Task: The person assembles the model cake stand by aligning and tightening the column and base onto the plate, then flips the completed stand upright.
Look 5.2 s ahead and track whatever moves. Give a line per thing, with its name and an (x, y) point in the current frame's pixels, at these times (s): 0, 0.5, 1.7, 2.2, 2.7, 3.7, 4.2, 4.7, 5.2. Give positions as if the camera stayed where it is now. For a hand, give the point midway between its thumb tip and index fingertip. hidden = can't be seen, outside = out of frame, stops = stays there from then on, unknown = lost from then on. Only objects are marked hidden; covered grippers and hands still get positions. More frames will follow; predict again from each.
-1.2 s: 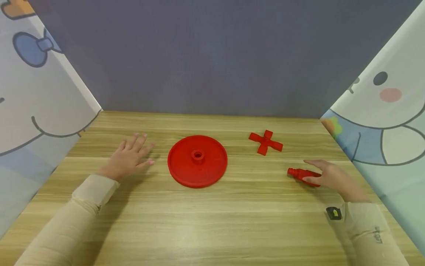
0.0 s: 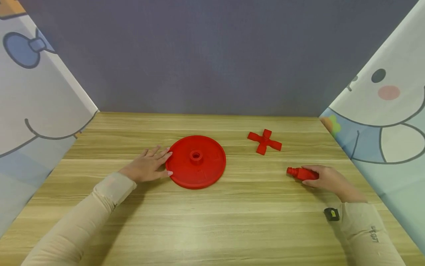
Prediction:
red threaded column: (303, 174) (304, 174) (288, 166) (274, 164) (258, 160) (228, 153) (212, 148) (206, 136) (206, 135)
right hand: (308, 179) (309, 180) (294, 171) (279, 168) (263, 164) (231, 157) (214, 149) (212, 136) (207, 129)

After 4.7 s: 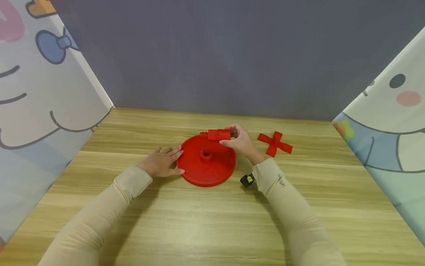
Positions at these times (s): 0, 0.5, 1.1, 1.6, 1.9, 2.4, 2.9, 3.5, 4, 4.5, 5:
red threaded column: (216, 135) (217, 134) (208, 139) (207, 144) stops
right hand: (223, 135) (219, 128) (203, 134) (202, 139) (203, 139) (204, 140) stops

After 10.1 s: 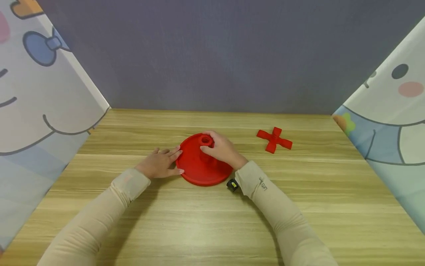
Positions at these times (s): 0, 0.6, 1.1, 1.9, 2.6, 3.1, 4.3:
red cross-shaped base: (274, 139) (274, 139) (274, 139) (274, 139) (274, 140) (275, 140) (242, 129)
right hand: (200, 140) (200, 142) (216, 136) (284, 133) (284, 146) (283, 144) (255, 133)

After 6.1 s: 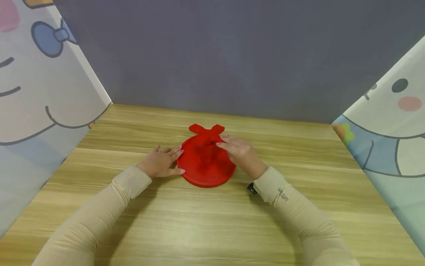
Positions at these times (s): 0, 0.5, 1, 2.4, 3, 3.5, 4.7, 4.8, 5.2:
right hand: (220, 146) (220, 151) (216, 149) (208, 139) (212, 139) (210, 133) (213, 140) (213, 142) (210, 139)

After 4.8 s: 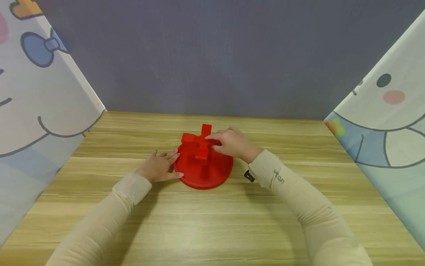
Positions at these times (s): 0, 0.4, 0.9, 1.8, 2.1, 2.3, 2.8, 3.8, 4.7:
right hand: (208, 144) (205, 141) (205, 144) (202, 144) (207, 138) (204, 140) (205, 143) (220, 132) (231, 147)

